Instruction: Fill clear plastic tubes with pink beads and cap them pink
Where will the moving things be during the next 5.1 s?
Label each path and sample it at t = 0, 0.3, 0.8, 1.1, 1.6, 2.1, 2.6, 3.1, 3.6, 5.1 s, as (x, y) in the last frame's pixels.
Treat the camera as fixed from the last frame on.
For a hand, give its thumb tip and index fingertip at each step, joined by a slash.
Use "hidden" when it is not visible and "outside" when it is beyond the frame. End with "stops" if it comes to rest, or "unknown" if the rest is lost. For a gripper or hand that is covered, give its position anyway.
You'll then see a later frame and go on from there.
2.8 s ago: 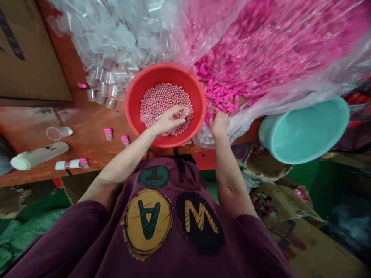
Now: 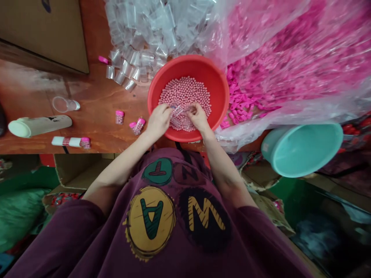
clear plastic bead tube: (187, 110) (191, 108) (201, 102) (204, 111) (206, 114) (210, 117) (203, 111) (195, 122) (190, 132) (137, 120)
pink plastic cap: hidden hidden (231, 120) (222, 116) (213, 108) (223, 108) (209, 103) (201, 114) (196, 127) (142, 118)
left hand: (168, 114)/(173, 110) (187, 112)/(191, 107) (197, 104)/(201, 107) (202, 116)/(207, 108) (211, 117)/(209, 116) (222, 118)/(217, 118) (212, 118)/(206, 116) (207, 125)/(196, 128) (203, 137)/(192, 138) (145, 122)/(143, 120)
right hand: (185, 112)/(187, 106) (190, 107)/(190, 109) (230, 119)/(229, 117) (221, 114)/(222, 114) (219, 113)/(220, 111) (232, 114)/(229, 109) (215, 111)/(214, 106) (206, 119)/(200, 115) (200, 123)/(195, 120) (181, 115)/(183, 109)

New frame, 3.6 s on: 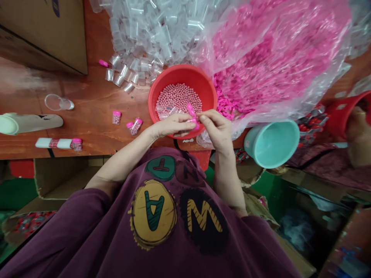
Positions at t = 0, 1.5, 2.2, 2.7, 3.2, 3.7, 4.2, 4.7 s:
clear plastic bead tube: (190, 124) (134, 119) (129, 108) stops
pink plastic cap: (195, 120) (139, 118) (135, 109) stops
clear plastic bead tube: hidden (183, 112) (177, 88) (194, 112) (189, 107) (193, 107) (196, 107) (197, 108)
pink plastic cap: hidden hidden hidden (217, 122) (217, 109) (207, 118) (214, 114) (202, 100)
left hand: (202, 126)/(191, 130) (143, 121)/(141, 120) (179, 93)/(179, 94) (194, 117)/(196, 115) (193, 113)/(191, 106) unknown
right hand: (199, 114)/(193, 114) (176, 115)/(178, 110) (213, 118)/(210, 116) (215, 122)/(215, 119) (219, 110)/(218, 107) (205, 124)/(204, 121) (215, 115)/(214, 111) (207, 102)/(201, 102)

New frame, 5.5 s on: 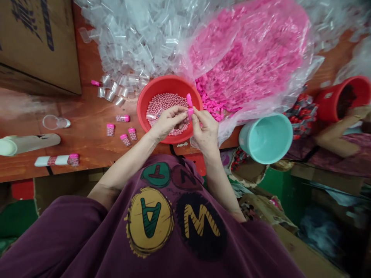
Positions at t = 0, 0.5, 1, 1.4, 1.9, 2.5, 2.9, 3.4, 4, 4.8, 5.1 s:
clear plastic bead tube: (186, 117) (181, 122) (177, 130) (181, 135) (176, 134) (179, 134) (178, 132) (177, 130) (163, 135) (130, 135) (130, 135)
pink plastic cap: (191, 111) (184, 118) (181, 127) (187, 127) (180, 128) (182, 129) (180, 127) (178, 123) (163, 130) (125, 133) (125, 133)
clear plastic bead tube: hidden hidden hidden hidden hidden hidden hidden hidden hidden (165, 122) (174, 124)
left hand: (191, 112)/(188, 114) (186, 119)/(184, 119) (184, 129)/(181, 133) (183, 129)/(181, 127) (177, 127)/(179, 125) (187, 136)/(184, 133) (181, 128)/(182, 129) (183, 125)/(180, 130) (168, 129)/(167, 134) (171, 130)/(170, 124) (173, 127)/(176, 120)
right hand: (193, 115)/(186, 109) (187, 121)/(182, 115) (184, 124)/(178, 123) (182, 131)/(184, 122) (167, 137)/(178, 121) (172, 136)/(180, 123) (179, 133)/(179, 119) (173, 133)/(178, 122) (161, 140)/(166, 131) (186, 148)/(184, 152) (189, 135)/(186, 135)

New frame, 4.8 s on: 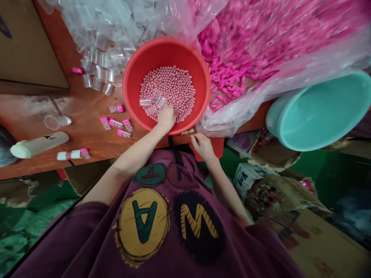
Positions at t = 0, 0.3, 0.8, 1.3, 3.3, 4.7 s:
clear plastic bead tube: (166, 107) (176, 109) (184, 101) (182, 107) (204, 99) (199, 102)
pink plastic cap: hidden hidden hidden hidden (237, 69) (206, 95)
left hand: (174, 116)/(173, 109) (175, 112)/(179, 103) (182, 104)/(185, 106) (180, 113)/(186, 104) (203, 102)/(211, 91) (212, 93)/(207, 101)
right hand: (191, 136)/(190, 140) (192, 122)/(190, 122) (177, 123)/(179, 124) (194, 107)/(192, 103) (225, 76)/(225, 59) (219, 77)/(201, 77)

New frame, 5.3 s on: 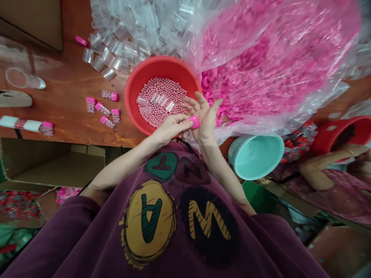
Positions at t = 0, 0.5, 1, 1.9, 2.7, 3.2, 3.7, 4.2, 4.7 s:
clear plastic bead tube: (188, 124) (172, 124) (121, 119) hidden (120, 114) stops
pink plastic cap: (195, 122) (174, 120) (122, 115) hidden (119, 109) stops
clear plastic bead tube: (170, 106) (170, 106) (169, 108) (180, 108) (167, 113) (179, 109) (180, 111) (179, 112) (182, 116)
pink plastic cap: hidden hidden hidden hidden (195, 110) (192, 107) (189, 104) (185, 106) (191, 111)
left hand: (197, 119)/(193, 125) (181, 120)/(175, 126) (121, 116)/(116, 109) (178, 114)/(180, 109) (168, 116)/(169, 110) (180, 114)/(182, 111) (180, 116)/(179, 109) (183, 112)/(181, 108) (183, 114)/(182, 110)
right hand: (218, 99)/(193, 90) (168, 129)/(172, 121) (168, 110)/(168, 102) unknown

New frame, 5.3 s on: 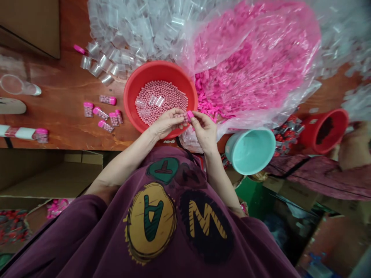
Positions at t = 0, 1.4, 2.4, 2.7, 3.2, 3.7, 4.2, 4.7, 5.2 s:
clear plastic bead tube: (184, 119) (188, 123) (183, 125) (181, 127) (179, 127) (180, 129) (178, 130) (174, 131) (171, 130)
pink plastic cap: (190, 115) (195, 120) (190, 122) (189, 124) (188, 124) (187, 127) (183, 128) (179, 128) (176, 126)
left hand: (188, 117)/(185, 114) (197, 123)/(195, 117) (190, 126)/(186, 121) (190, 127)/(185, 122) (185, 129)/(185, 121) (185, 132)/(185, 124) (183, 133)/(183, 126) (182, 131)/(179, 127) (178, 131)/(174, 127)
right hand: (191, 116)/(189, 113) (199, 123)/(193, 108) (194, 121)/(192, 118) (192, 124)/(190, 121) (191, 126)/(188, 121) (191, 128)/(188, 122) (186, 132)/(184, 126) (172, 137)/(180, 123) (173, 134)/(176, 121)

